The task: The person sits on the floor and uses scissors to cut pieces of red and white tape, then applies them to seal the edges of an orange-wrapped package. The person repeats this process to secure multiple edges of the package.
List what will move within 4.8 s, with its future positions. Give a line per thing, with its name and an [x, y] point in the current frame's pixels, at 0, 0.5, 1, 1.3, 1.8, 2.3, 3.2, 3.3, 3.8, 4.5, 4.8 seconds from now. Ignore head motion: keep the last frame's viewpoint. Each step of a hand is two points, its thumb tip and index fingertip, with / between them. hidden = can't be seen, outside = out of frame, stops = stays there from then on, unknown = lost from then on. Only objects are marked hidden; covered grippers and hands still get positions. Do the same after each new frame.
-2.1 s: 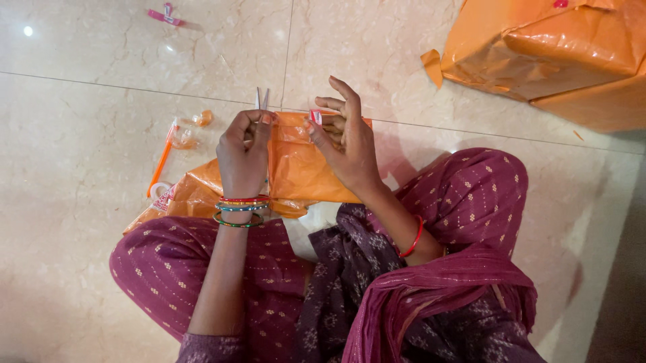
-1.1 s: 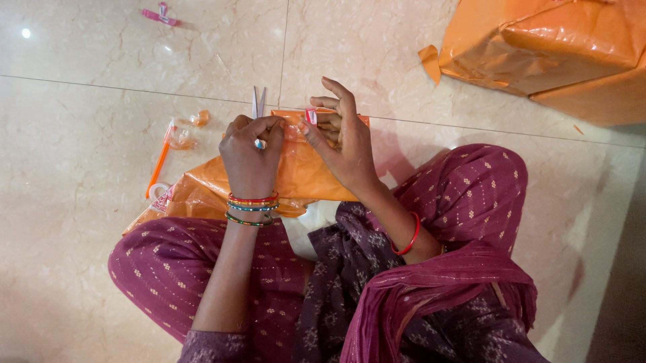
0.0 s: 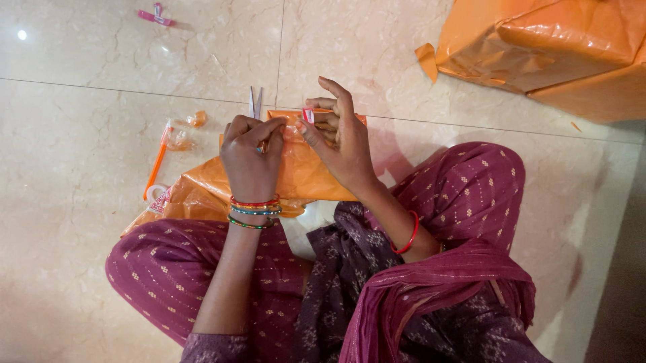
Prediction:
red and white tape roll: [308, 116] [312, 116] [326, 133] [330, 136] [333, 133] [335, 131] hidden hidden hidden hidden hidden
left hand: [279, 130]/[281, 118] [276, 124]/[273, 119] [282, 128]/[283, 117] [287, 141]/[297, 122] [294, 137]/[290, 106] [270, 122]/[266, 106] [271, 113]/[270, 97] [274, 115]/[273, 96] [270, 124]/[283, 99] [281, 121]/[288, 100] [280, 119]/[276, 85]
right hand: [302, 126]/[322, 80] [307, 125]/[320, 82] [309, 132]/[304, 116] [308, 132]/[311, 127] [313, 129]/[314, 126] [317, 124]/[316, 112] [307, 142]/[309, 106] [307, 143]/[308, 108] [308, 141]/[307, 106] [306, 142]/[307, 114] [307, 142]/[307, 118]

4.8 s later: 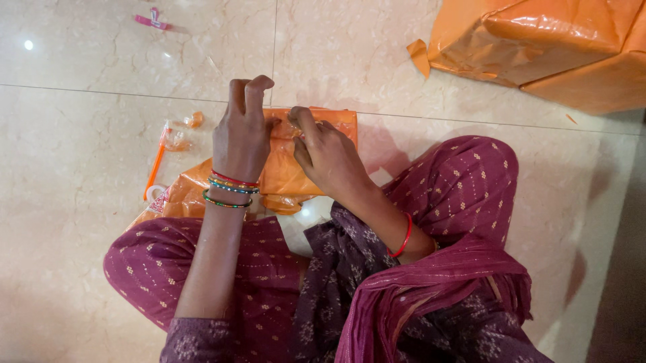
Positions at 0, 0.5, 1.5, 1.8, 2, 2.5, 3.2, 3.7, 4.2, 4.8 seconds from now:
red and white tape roll: hidden [314, 137] [398, 102] [398, 101] [404, 100] [398, 76] [401, 86] [402, 85] [396, 96] [332, 111]
small orange-wrapped package: [305, 152] [323, 149] [323, 149] [323, 149] [323, 149] [323, 149] [323, 149] [323, 149] [323, 149] [304, 119]
crumpled orange wrapping paper sheet: [187, 197] [187, 197] [187, 197] [187, 197] [187, 197] [187, 197] [187, 197] [192, 193] [156, 168] [137, 167]
left hand: [271, 120]/[265, 86] [265, 103]/[251, 83] [277, 110]/[259, 81] [280, 101]/[250, 71] [251, 112]/[217, 87] [235, 140]/[202, 117] [280, 144]/[273, 145] [270, 155]/[261, 151] [238, 154]/[225, 148] [293, 121]/[265, 90]
right hand: [297, 141]/[296, 118] [306, 137]/[307, 106] [387, 98]/[387, 91] [399, 85]/[403, 79] [421, 78]/[410, 72] [414, 59]/[404, 54] [414, 66]/[403, 64] [417, 67]/[405, 64] [405, 79]/[399, 71] [343, 91]/[335, 87]

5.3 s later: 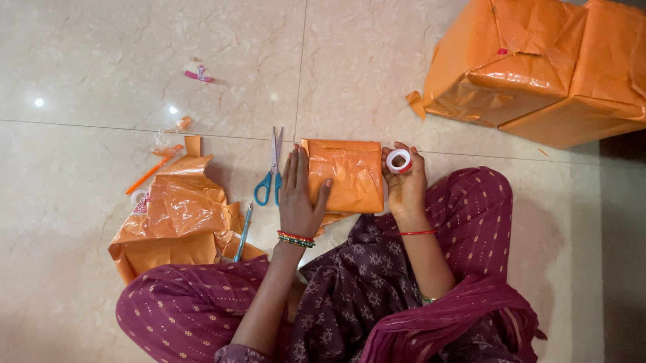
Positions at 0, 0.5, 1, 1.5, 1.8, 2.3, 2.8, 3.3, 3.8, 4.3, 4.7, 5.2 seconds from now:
red and white tape roll: [399, 161] [368, 150] [318, 154] [315, 157] [317, 163] [317, 188] [324, 194] [338, 200] [338, 199] [351, 199] [345, 216] [340, 225]
blue-handled scissors: [274, 172] [274, 172] [274, 172] [274, 172] [274, 172] [274, 172] [274, 172] [274, 172] [268, 170] [274, 242] [270, 272] [276, 270]
left hand: [330, 180]/[299, 147] [331, 177]/[306, 146] [301, 169]/[302, 149] [303, 162]/[302, 159] [303, 162]/[301, 161] [301, 177]/[300, 176] [307, 181]/[308, 178] [265, 169]/[263, 164] [270, 188]/[260, 176] [271, 277]/[267, 244] [257, 315]/[262, 270] [265, 302]/[274, 267]
right hand: [414, 147]/[395, 144] [371, 148]/[375, 124] [312, 171]/[319, 129] [307, 172]/[309, 143] [311, 173]/[311, 153] [311, 193]/[317, 177] [319, 197]/[325, 184] [332, 187]/[328, 182] [351, 202]/[330, 175] [370, 198]/[342, 169] [362, 217]/[327, 192] [355, 225]/[316, 205]

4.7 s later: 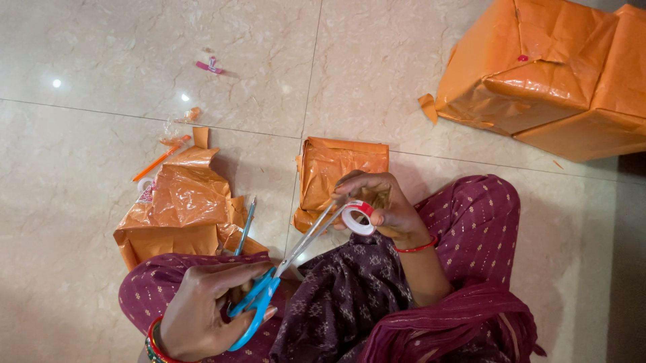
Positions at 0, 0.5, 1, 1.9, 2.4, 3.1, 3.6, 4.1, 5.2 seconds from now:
red and white tape roll: [358, 217] [353, 226] [353, 225] [354, 213] [347, 206] [360, 178] hidden hidden hidden
blue-handled scissors: [283, 267] [287, 269] [281, 266] [263, 190] [281, 204] stops
small orange-wrapped package: [344, 175] [344, 175] [344, 175] [344, 175] [344, 175] [344, 175] [359, 173] [351, 173] [359, 180]
left hand: [266, 309]/[273, 265] [276, 296]/[286, 262] [274, 293]/[284, 261] [262, 208]/[247, 193] [269, 189]/[267, 179] [288, 168]/[292, 166] [316, 166]/[283, 135] [338, 180]/[308, 147] [305, 151]/[312, 147]
right hand: [375, 219]/[341, 192] [369, 226]/[329, 204] [371, 229]/[330, 198] [362, 226]/[342, 143] [344, 226]/[338, 146] [349, 185]/[353, 147] [343, 172]/[331, 143] [339, 174]/[324, 141] [331, 154]/[323, 142]

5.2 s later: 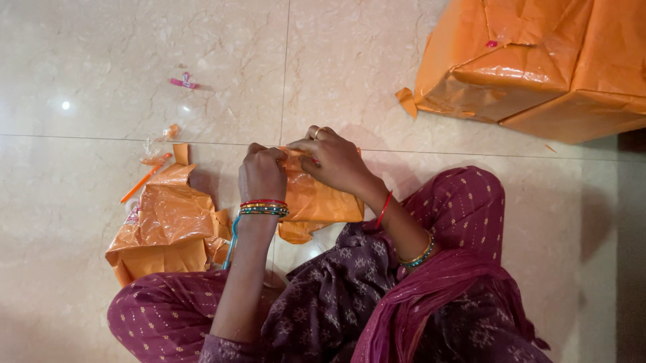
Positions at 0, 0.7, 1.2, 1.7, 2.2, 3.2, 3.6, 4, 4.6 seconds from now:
red and white tape roll: hidden hidden hidden [322, 151] [311, 164] [326, 139] [327, 143] [339, 153] [361, 171]
small orange-wrapped package: [321, 186] [323, 186] [326, 183] [327, 181] [328, 180] [332, 180] [333, 178] [332, 174] [337, 162]
left hand: [277, 160]/[284, 156] [287, 158]/[280, 158] [275, 156]/[282, 156] [280, 160]/[283, 154] [280, 165]/[279, 151] [292, 169]/[292, 150] [300, 177]/[300, 150] [290, 175]/[297, 168] [277, 164]/[275, 151]
right hand: [300, 161]/[292, 150] [294, 154]/[303, 149] [301, 154]/[308, 148] [305, 149]/[305, 141] [292, 160]/[301, 149] [312, 143]/[313, 144] [309, 144]/[309, 142] [310, 163]/[301, 145] [336, 176]/[337, 140]

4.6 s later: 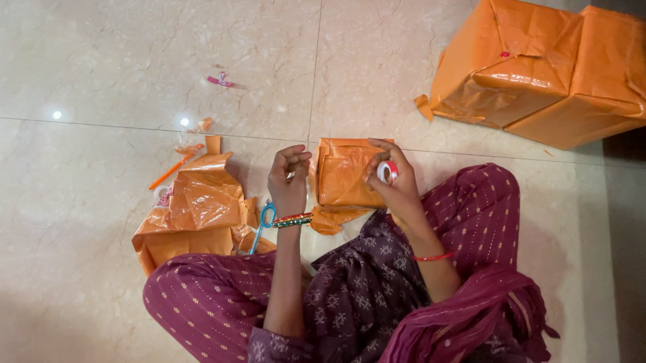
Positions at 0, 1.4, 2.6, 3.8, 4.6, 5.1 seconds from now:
red and white tape roll: [388, 171] [379, 168] [397, 170] [414, 188] [405, 190] [398, 194]
left hand: [305, 164]/[304, 151] [374, 183]/[366, 170] [396, 188]/[384, 171] [408, 197]/[399, 202] [399, 209]/[376, 201] [397, 212]/[382, 180]
right hand: [363, 176]/[366, 142] [397, 180]/[377, 172] [404, 183]/[385, 177] [426, 197]/[396, 188] [423, 204]/[392, 204] [408, 212]/[382, 200]

